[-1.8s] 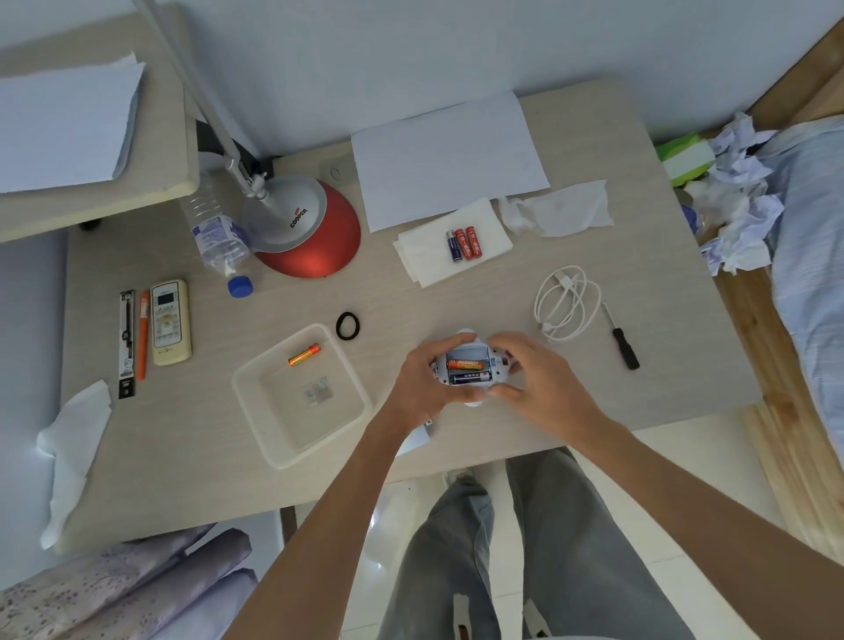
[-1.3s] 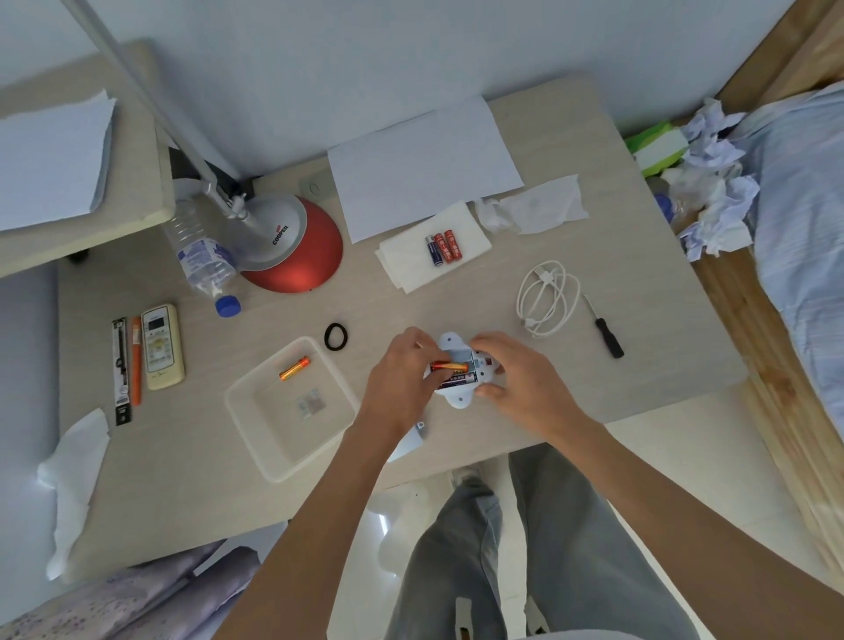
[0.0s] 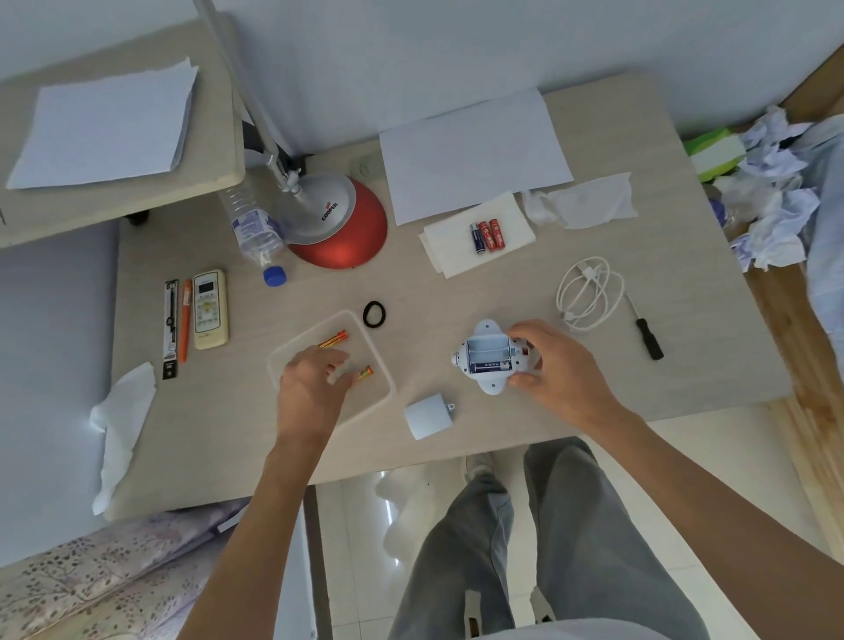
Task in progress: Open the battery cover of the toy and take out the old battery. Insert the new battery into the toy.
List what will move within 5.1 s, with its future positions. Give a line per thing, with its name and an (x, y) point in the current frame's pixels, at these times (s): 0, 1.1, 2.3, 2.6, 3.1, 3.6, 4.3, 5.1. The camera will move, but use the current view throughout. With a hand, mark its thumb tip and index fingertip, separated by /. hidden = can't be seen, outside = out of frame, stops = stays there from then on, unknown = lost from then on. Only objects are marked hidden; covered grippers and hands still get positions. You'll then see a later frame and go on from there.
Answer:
dark blue battery: (491, 366) (491, 371) (492, 368) (495, 368) (430, 334) (344, 367) (332, 356) (332, 356)
left hand: (354, 376)/(345, 362) (485, 390)/(512, 359) (505, 370)/(498, 352) (507, 372)/(499, 356) (432, 342)/(424, 330) (343, 368)/(334, 384) (446, 275)/(439, 252) (461, 266)/(463, 240)

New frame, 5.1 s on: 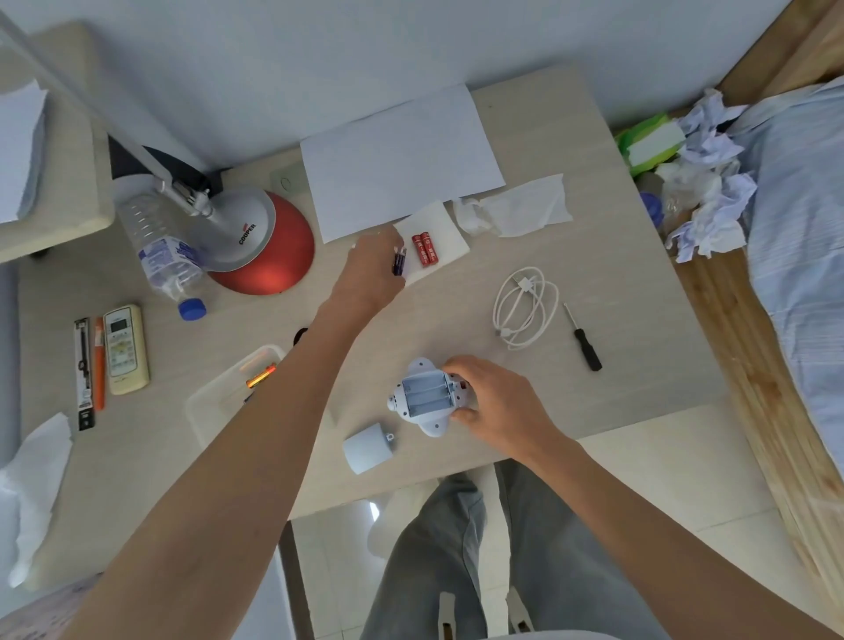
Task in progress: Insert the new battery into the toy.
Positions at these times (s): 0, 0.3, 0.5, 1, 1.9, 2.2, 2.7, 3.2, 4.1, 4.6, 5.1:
dark blue battery: (398, 261) (406, 339) (423, 374) (420, 380) (422, 379) (420, 381) (422, 386) stops
red battery: (421, 249) (421, 249) (421, 249) (421, 249) (421, 249) (421, 249) (421, 249) (421, 249) (396, 388) (410, 398) (424, 397)
left hand: (396, 283)/(396, 255) (399, 359)/(407, 334) (420, 385)/(426, 368) (419, 382)/(428, 375) (437, 385)/(428, 360) (433, 392)/(426, 360) (431, 335)/(418, 306) (432, 267)/(417, 238) (409, 397)/(398, 369) (416, 405)/(411, 387) (424, 403)/(415, 388)

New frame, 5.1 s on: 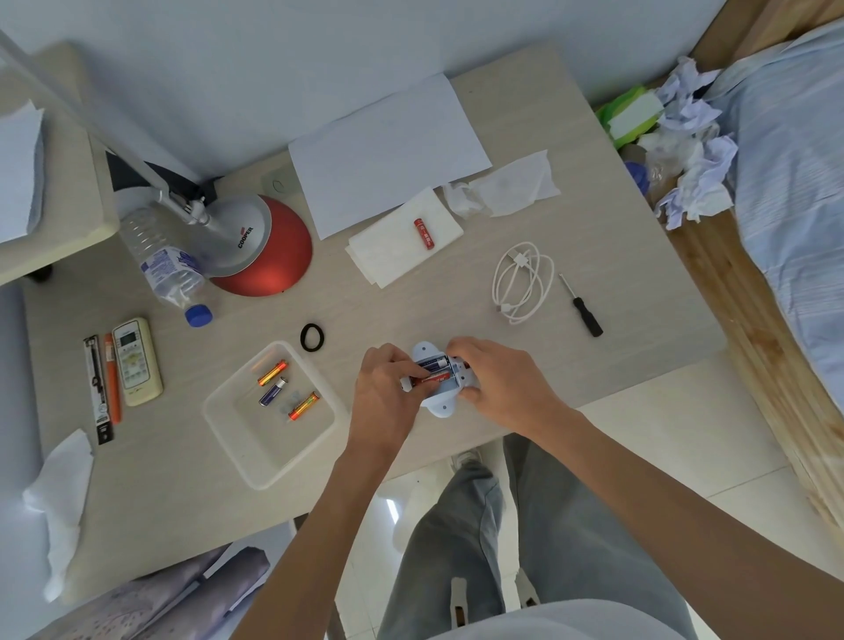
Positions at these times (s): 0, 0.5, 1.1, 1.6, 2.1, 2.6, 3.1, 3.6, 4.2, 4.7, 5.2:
red battery: (423, 234) (423, 234) (423, 234) (423, 234) (419, 240) (425, 361) (431, 375) (431, 376) (430, 379) (437, 378) (436, 385)
left hand: (433, 384)/(423, 370) (434, 386)/(430, 371) (431, 369)/(427, 352) (435, 234)/(411, 224) (420, 250)/(423, 239) (426, 370)/(429, 354) (443, 380)/(441, 366) (443, 377)/(445, 364) (436, 379)/(443, 368) (440, 376)/(446, 370) (427, 383)/(434, 379)

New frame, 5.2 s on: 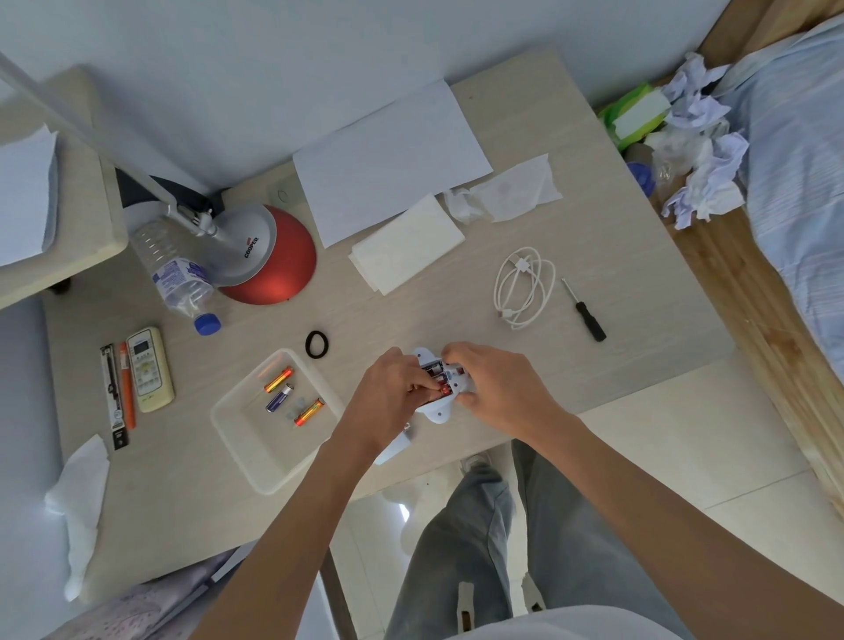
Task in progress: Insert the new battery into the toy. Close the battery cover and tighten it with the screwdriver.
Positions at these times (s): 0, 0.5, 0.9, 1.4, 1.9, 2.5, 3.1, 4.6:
pale blue animal toy: (440, 384) (441, 385) (441, 384) (441, 375) (447, 373) (449, 377) (458, 380) (449, 381)
pale blue battery cover: (393, 447) (393, 447) (393, 447) (393, 447) (393, 447) (396, 419) (438, 372) (431, 383)
left hand: (430, 389)/(437, 384) (433, 389)/(441, 385) (435, 389)/(442, 381) (449, 419)/(423, 340) (441, 435)/(406, 362) (414, 431)/(395, 386) (455, 394)/(442, 347) (449, 411)/(431, 361)
right hand: (461, 387)/(451, 359) (459, 390)/(451, 360) (459, 386)/(451, 360) (465, 385)/(464, 352) (470, 388)/(462, 350) (473, 391)/(463, 357) (473, 389)/(463, 358) (460, 411)/(454, 364)

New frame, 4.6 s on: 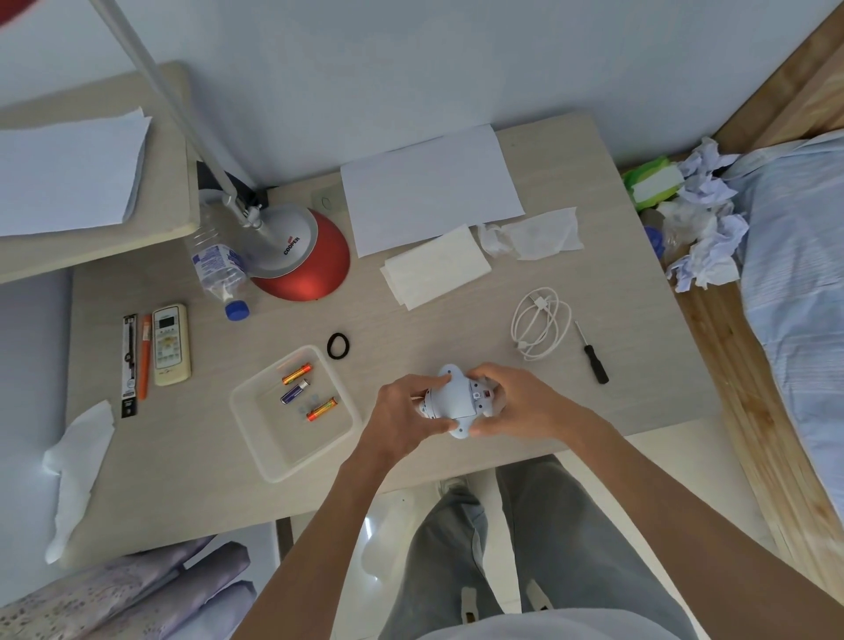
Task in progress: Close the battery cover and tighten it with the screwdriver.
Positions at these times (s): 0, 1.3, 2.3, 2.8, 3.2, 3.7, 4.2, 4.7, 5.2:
pale blue battery cover: (454, 399) (452, 399) (472, 408) (461, 403) (456, 401) (454, 399) (456, 402) (456, 405) (462, 406)
black-handled screwdriver: (592, 355) (592, 355) (577, 375) (516, 383) (513, 388) (508, 385) (503, 377) stops
left hand: (455, 428)/(444, 378) (463, 426)/(446, 377) (468, 420)/(450, 370) (469, 420)/(450, 370) stops
right hand: (468, 429)/(466, 384) (470, 393)/(473, 379) (583, 373)/(591, 381) (517, 376)/(519, 386) (516, 380)/(518, 391) (521, 392)/(513, 391) (505, 379)/(511, 373) (498, 375)/(506, 374) (498, 374)/(518, 367)

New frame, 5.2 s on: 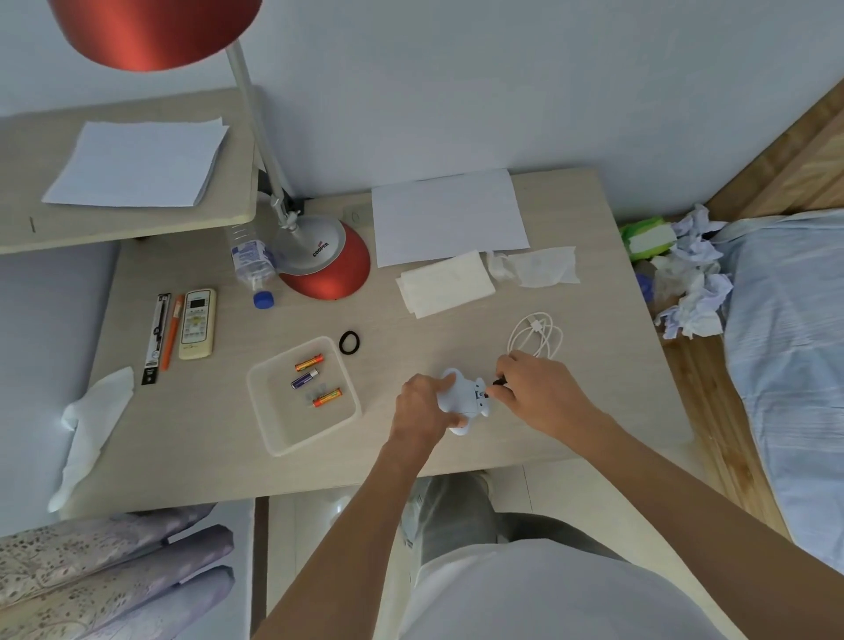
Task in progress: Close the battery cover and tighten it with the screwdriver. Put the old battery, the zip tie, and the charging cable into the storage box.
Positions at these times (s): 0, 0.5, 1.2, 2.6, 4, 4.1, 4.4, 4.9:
black-handled screwdriver: (500, 381) (499, 381) (501, 384) (502, 381) (593, 376) (592, 376) hidden hidden
left hand: (465, 420)/(445, 375) (465, 420)/(444, 375) (465, 419)/(445, 375) (467, 419)/(446, 374) (461, 424)/(442, 379) (461, 425)/(441, 379) (442, 398)/(415, 357) (368, 347)/(370, 320)
right hand: (491, 382)/(510, 378) (502, 385)/(501, 378) (502, 386)/(504, 381) (497, 382)/(503, 381) (591, 377)/(594, 384) (587, 376)/(592, 383) (587, 359)/(602, 349) (505, 338)/(536, 306)

